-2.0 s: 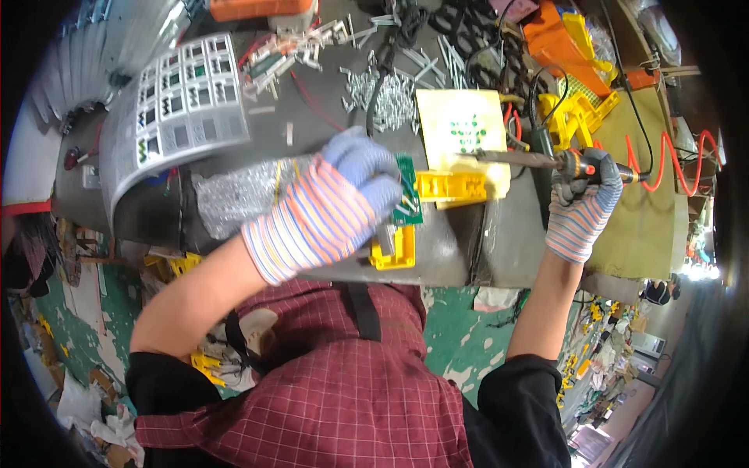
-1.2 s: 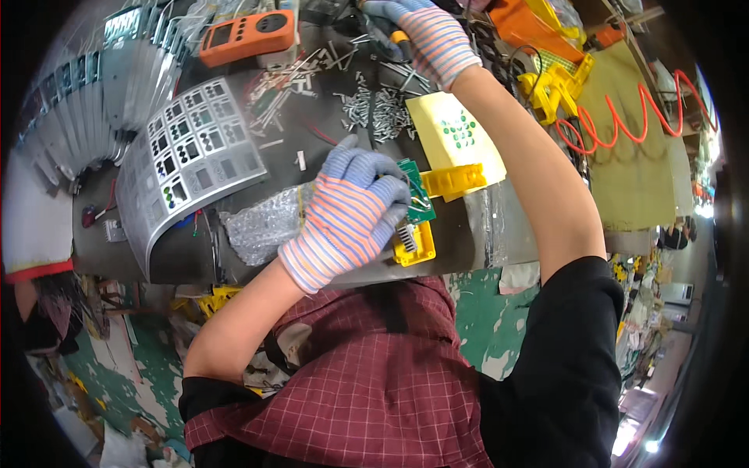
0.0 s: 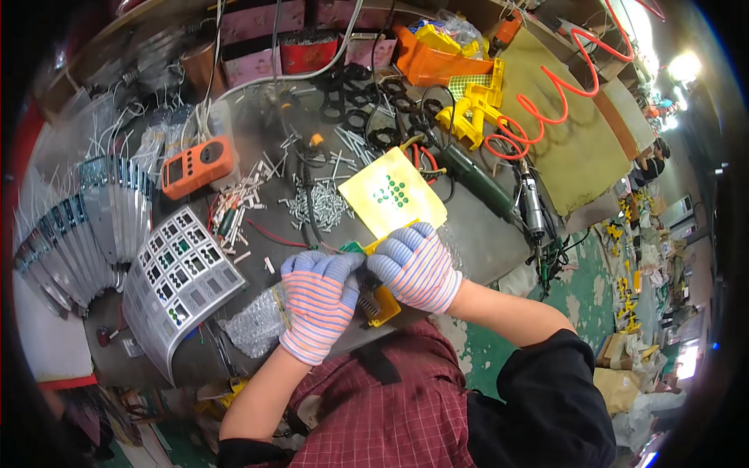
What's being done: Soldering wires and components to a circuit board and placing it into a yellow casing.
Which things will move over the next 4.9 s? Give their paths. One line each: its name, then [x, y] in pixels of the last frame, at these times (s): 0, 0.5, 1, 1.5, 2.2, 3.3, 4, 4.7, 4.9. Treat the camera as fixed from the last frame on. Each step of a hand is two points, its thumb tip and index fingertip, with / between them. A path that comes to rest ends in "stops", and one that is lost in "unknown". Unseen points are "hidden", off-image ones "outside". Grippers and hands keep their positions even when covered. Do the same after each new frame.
red-handled scissors: [420, 160] [420, 160] [412, 163] [466, 141] [412, 320] [403, 326] [481, 306] [462, 209] [462, 209]
left hand: [352, 279]/[358, 260] [357, 293]/[361, 282] [358, 288]/[360, 279] [359, 273]/[358, 265] [354, 272]/[351, 267] stops
right hand: [384, 275]/[374, 261] [431, 177]/[430, 166] [400, 136]/[401, 127] [462, 141]/[471, 125] [397, 336]/[426, 324] [382, 338]/[413, 327] [459, 305]/[473, 292] [372, 276]/[375, 267] [372, 273]/[376, 267]

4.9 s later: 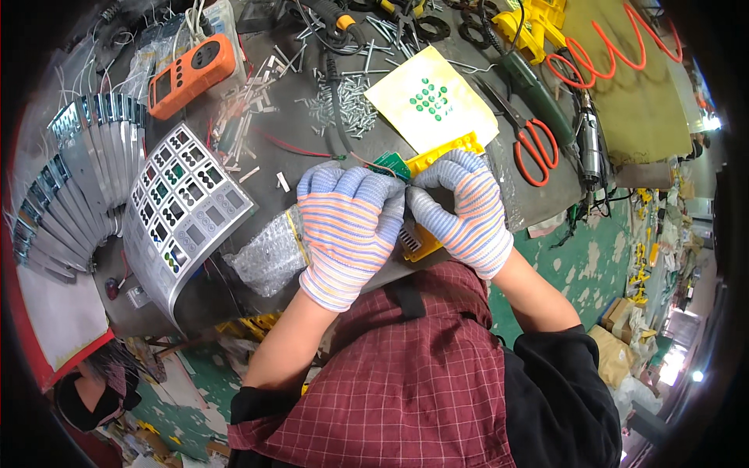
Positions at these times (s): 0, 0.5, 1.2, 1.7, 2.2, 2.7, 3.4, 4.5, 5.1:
gray sheet of panel labels: [184, 201] [184, 201] [184, 201] [184, 201] [184, 201] [178, 209] [121, 308] [165, 238] [166, 235]
left hand: [389, 196]/[390, 189] [398, 196]/[395, 185] [399, 193]/[394, 181] [401, 194]/[396, 182] [388, 210]/[384, 187] [187, 266]/[162, 228] [122, 377]/[113, 365] [185, 287]/[141, 254] [387, 217]/[379, 195]
right hand: [414, 196]/[420, 188] [497, 126]/[493, 87] [430, 191]/[431, 178] [421, 188]/[424, 176] [478, 174]/[475, 171] [659, 308]/[611, 308] [399, 268]/[424, 229] [469, 180]/[485, 176] [420, 204]/[417, 185]

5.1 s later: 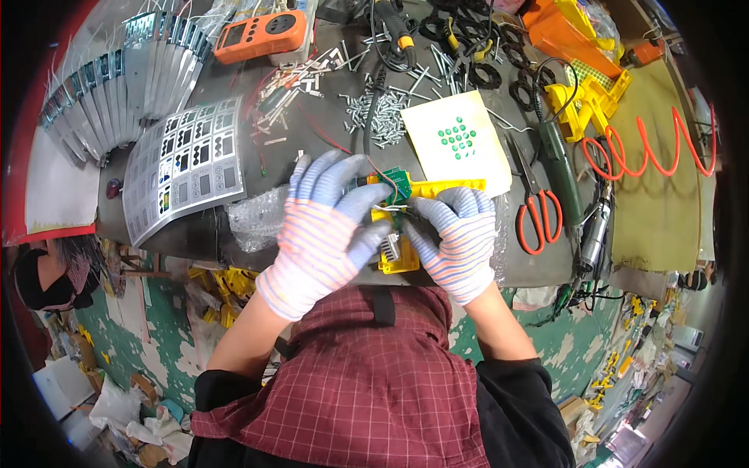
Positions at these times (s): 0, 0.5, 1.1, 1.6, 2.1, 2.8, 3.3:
left hand: [378, 222]/[378, 199] [372, 221]/[372, 210] [386, 225]/[390, 216] [383, 221]/[381, 209] [396, 221]/[396, 209] [394, 224]/[399, 212] [384, 225]/[381, 214]
right hand: [413, 224]/[416, 205] [411, 219]/[416, 202] [405, 226]/[409, 202] [390, 231]/[397, 214] [408, 221]/[421, 212] [466, 205]/[474, 204] [590, 111]/[585, 115]

